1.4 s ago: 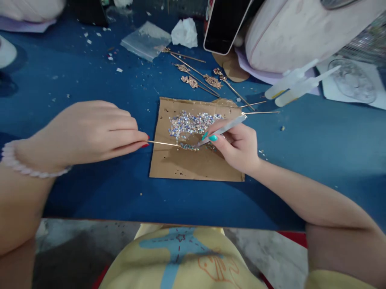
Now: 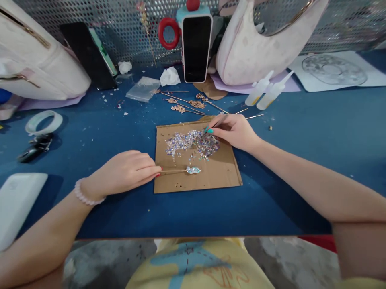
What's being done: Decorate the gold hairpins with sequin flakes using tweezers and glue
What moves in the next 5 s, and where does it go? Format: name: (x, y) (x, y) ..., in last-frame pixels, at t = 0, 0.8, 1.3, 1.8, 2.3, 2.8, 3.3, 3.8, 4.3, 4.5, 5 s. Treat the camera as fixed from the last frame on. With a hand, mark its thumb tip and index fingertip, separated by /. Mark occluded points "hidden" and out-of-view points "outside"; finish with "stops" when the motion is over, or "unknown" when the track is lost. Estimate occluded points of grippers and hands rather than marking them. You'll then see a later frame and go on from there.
metal tweezers: (216, 124) (215, 126) (215, 126) (216, 126) (215, 133) (215, 133) (217, 131) (216, 132) stops
right hand: (209, 131)/(209, 130) (208, 133)/(207, 134) (208, 132)/(207, 132) (208, 133)/(206, 133) (210, 137)/(206, 138) stops

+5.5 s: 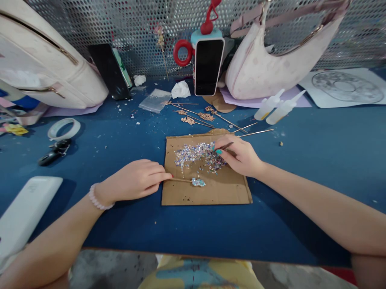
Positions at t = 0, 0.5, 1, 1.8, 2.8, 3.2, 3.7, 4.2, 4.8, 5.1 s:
sequin-covered gold hairpin: (189, 181) (189, 180) (189, 181) (189, 180) (186, 177) (186, 176) (186, 176) (185, 173) (185, 169) (185, 170)
left hand: (160, 181)/(171, 177) (160, 181)/(172, 177) (159, 181)/(171, 177) (161, 181)/(171, 177) (159, 177)/(168, 173) (159, 177)/(168, 172) (158, 174)/(167, 170) (155, 170)/(165, 166) (152, 167)/(163, 162) (153, 168)/(164, 163)

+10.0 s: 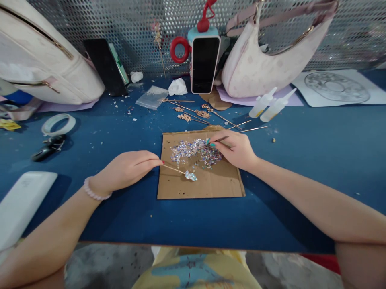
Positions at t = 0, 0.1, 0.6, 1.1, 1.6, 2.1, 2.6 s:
metal tweezers: (217, 140) (218, 140) (217, 142) (218, 140) (219, 139) (224, 133) (226, 132)
left hand: (152, 167)/(162, 163) (152, 166)/(161, 162) (155, 171)/(162, 167) (157, 175)/(162, 172) (158, 176)/(160, 174) stops
right hand: (215, 141)/(209, 146) (215, 141)/(210, 145) (213, 142)/(208, 146) (215, 141)/(210, 145) (216, 140)/(211, 144) (219, 136)/(215, 137) (222, 133)/(219, 138)

